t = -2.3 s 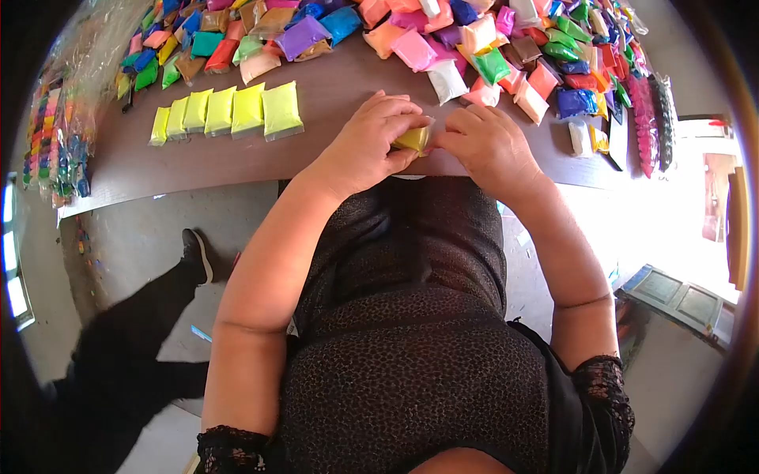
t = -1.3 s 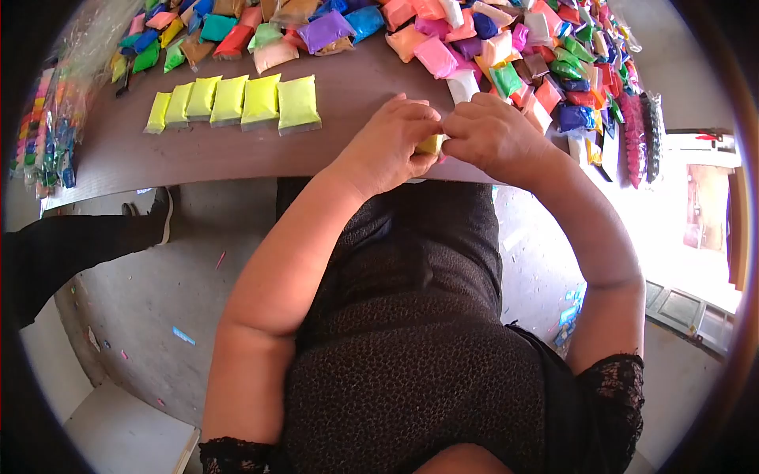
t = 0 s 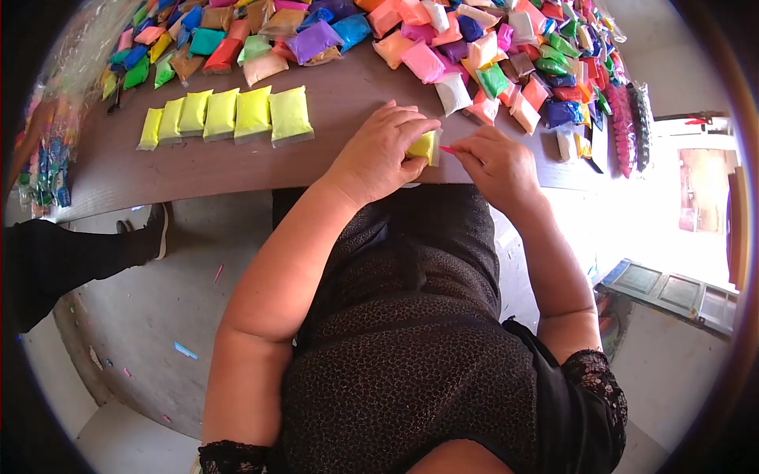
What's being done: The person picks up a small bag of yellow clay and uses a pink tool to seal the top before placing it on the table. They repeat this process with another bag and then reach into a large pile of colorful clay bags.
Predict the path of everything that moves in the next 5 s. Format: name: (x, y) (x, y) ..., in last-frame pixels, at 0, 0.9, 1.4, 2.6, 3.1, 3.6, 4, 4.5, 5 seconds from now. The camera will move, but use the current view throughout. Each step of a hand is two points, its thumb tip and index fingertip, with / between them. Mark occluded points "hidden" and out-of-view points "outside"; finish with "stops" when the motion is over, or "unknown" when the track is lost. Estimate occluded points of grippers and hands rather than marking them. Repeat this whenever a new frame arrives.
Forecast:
pink plastic clay tool: (449, 149) hidden hidden (456, 148) (446, 155) (455, 149) (453, 151) (441, 161) (438, 163)
left hand: (421, 157)/(436, 122) (424, 159)/(435, 127) (429, 160)/(433, 128) (425, 160)/(438, 127) (426, 161)/(436, 148) (426, 160)/(437, 143) unknown

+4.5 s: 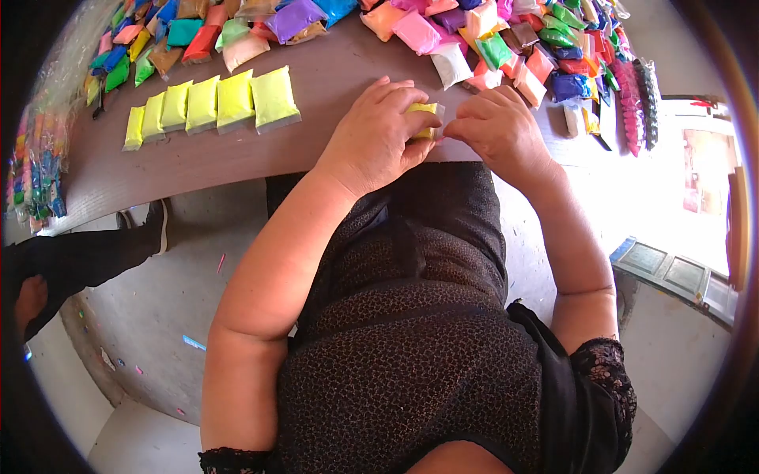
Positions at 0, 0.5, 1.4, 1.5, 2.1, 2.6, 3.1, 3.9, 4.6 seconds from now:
small yellow clay bag: (423, 120) (422, 119) (424, 122) (424, 121) (426, 117) (418, 119) (416, 133) (402, 72) (422, 87)
pink plastic clay tool: (441, 139) (438, 141) (456, 127) (458, 126) (445, 115) (486, 105) (491, 108) (446, 36) (451, 41)
left hand: (428, 138)/(434, 121) (429, 139)/(433, 123) (425, 139)/(433, 123) (425, 139)/(433, 124) (429, 144)/(438, 133) (424, 144)/(419, 94) (402, 171)/(415, 121) (405, 83)/(386, 54) (413, 74)/(408, 66)
right hand: (464, 135)/(457, 130) (460, 140)/(456, 132) (487, 132)/(480, 126) (480, 128)/(476, 122) (459, 126)/(460, 124) (495, 114)/(495, 105) (497, 119)/(500, 110) (427, 55)/(412, 52) (434, 61)/(420, 67)

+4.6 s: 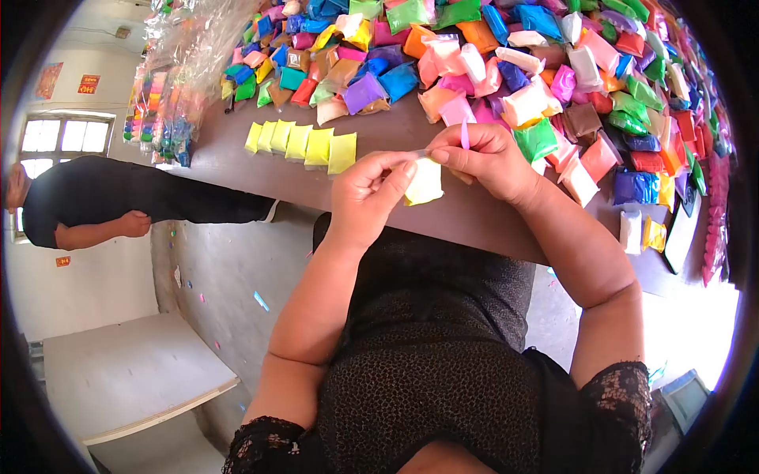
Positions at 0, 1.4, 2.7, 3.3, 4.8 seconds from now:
small yellow clay bag: (422, 180) (403, 174) (411, 195) (388, 180) (400, 173)
pink plastic clay tool: (465, 135) (445, 145) (432, 161) (451, 140) (459, 128)
left hand: (408, 170)/(414, 160) (386, 170)/(396, 151) (432, 201)/(410, 145) (410, 189)/(409, 158) (405, 183)/(409, 163)
right hand: (439, 157)/(432, 159) (425, 176)/(420, 167) (422, 194)/(413, 162) (428, 156)/(421, 152) (433, 151)/(433, 153)

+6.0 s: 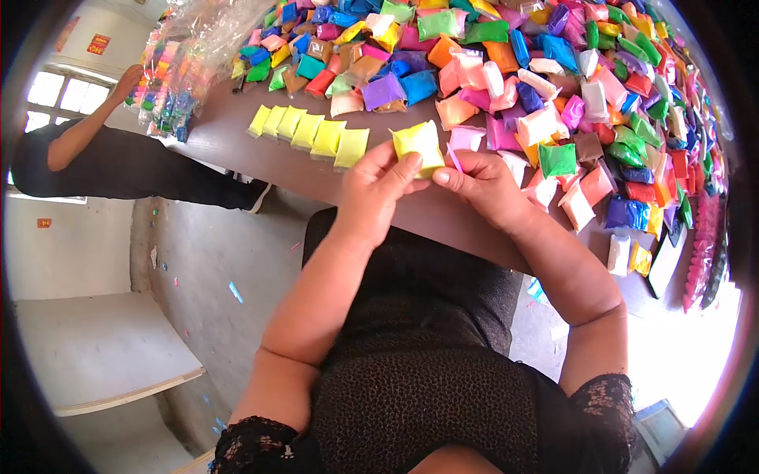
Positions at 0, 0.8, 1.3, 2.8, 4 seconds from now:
small yellow clay bag: (419, 148) (426, 175) (422, 180) (417, 203) (418, 200)
pink plastic clay tool: (455, 160) (456, 160) (474, 143) (411, 215) hidden
left hand: (413, 156)/(417, 139) (400, 162)/(399, 135) (416, 186)/(413, 159) (427, 227)/(398, 190) (420, 221)/(397, 192)
right hand: (434, 176)/(429, 179) (436, 181)/(428, 168) (449, 161)/(440, 152) (428, 234)/(424, 227) (428, 227)/(429, 216)

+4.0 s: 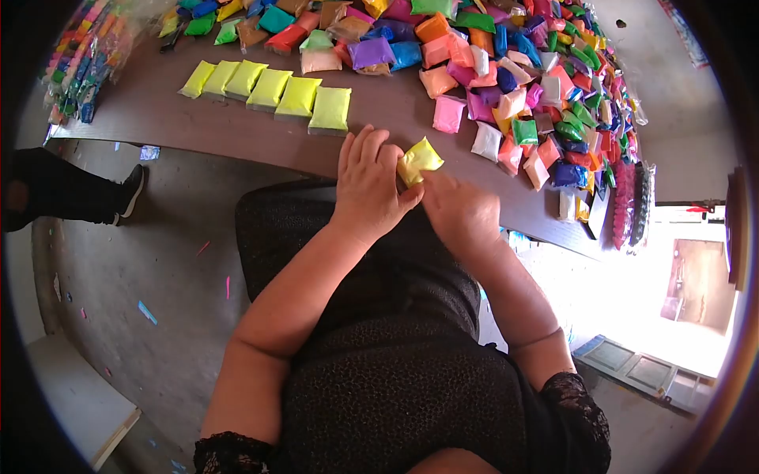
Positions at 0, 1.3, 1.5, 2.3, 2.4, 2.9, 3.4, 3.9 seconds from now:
small yellow clay bag: (419, 162) (420, 158) (419, 158) (418, 157) (418, 157) (466, 195) (501, 233) (487, 202)
pink plastic clay tool: hidden (487, 157) (478, 157) (438, 185) (447, 204) (499, 198) (525, 212) (542, 198)
left hand: (417, 184)/(396, 154) (409, 150)/(408, 115) (416, 173)/(425, 142) (414, 173)/(420, 144) (413, 172)/(421, 142) (467, 212)/(480, 169) (509, 210)/(506, 214) (497, 178)/(492, 165)
right hand: (431, 188)/(431, 178) (491, 175)/(487, 169) (484, 176)/(481, 169) (460, 190)/(459, 183) (466, 213)/(467, 206) (483, 209)/(471, 200) (518, 222)/(505, 215) (541, 208)/(542, 203)

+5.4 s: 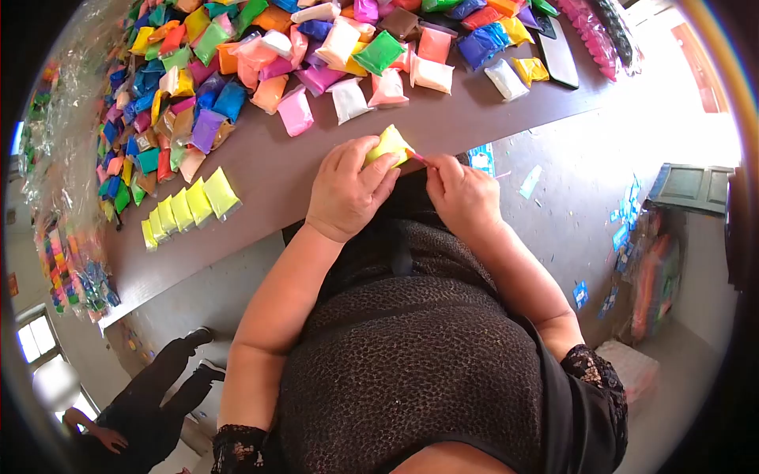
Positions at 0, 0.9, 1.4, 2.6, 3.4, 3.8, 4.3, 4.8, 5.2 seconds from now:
pink plastic clay tool: (417, 158) (433, 161) (419, 150) (403, 160) (416, 146) (421, 141) (428, 134) (410, 143) (402, 149)
left hand: (389, 173)/(394, 156) (395, 174)/(407, 157) (387, 176)/(395, 161) (392, 177)/(396, 168) (389, 177)/(386, 160) (390, 177)/(382, 166) (388, 196)/(380, 161) (381, 191)/(394, 171) (380, 188)/(394, 170)
right hand: (430, 174)/(429, 164) (450, 173)/(451, 166) (435, 158)/(432, 149) (419, 174)/(422, 165) (429, 163)/(432, 157) (413, 173)/(418, 163) (442, 151)/(444, 143) (422, 165)/(425, 158) (421, 166)/(423, 159)

